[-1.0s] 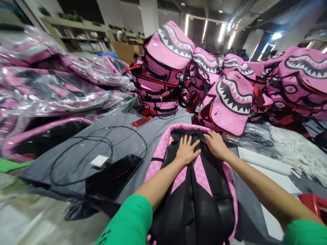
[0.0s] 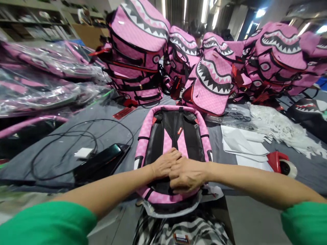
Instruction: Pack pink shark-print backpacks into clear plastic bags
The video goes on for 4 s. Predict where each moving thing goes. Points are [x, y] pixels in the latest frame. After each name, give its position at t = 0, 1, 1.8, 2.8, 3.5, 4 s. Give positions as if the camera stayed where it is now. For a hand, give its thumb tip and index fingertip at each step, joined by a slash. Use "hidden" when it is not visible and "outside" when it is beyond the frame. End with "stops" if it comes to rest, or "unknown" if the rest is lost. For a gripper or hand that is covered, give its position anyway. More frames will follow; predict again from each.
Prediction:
pink and black backpack: [174, 148] [179, 154] stops
clear plastic bag: hidden hidden [241, 116] [262, 117] [236, 105] [196, 128]
left hand: [182, 163]/[184, 162] [188, 161]/[187, 145] [188, 141]/[186, 129] [189, 137]/[189, 128] [209, 118]/[207, 118] [173, 158]/[178, 157]
right hand: [175, 189]/[176, 184] [190, 135]/[190, 128] [226, 120]/[227, 123] [288, 59]/[291, 78] [248, 17]/[263, 42] [183, 166]/[184, 153]

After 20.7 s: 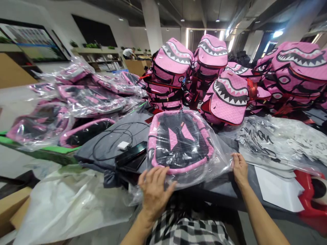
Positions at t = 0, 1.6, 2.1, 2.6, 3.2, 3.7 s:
left hand: [170, 179]/[165, 170] [176, 163]/[170, 174] stops
right hand: [234, 154]/[231, 157] outside unknown

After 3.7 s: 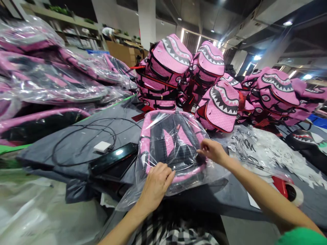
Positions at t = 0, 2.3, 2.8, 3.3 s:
left hand: [174, 171]/[169, 182] [154, 175]/[153, 176] [154, 173]/[156, 176] [153, 172]/[156, 175]

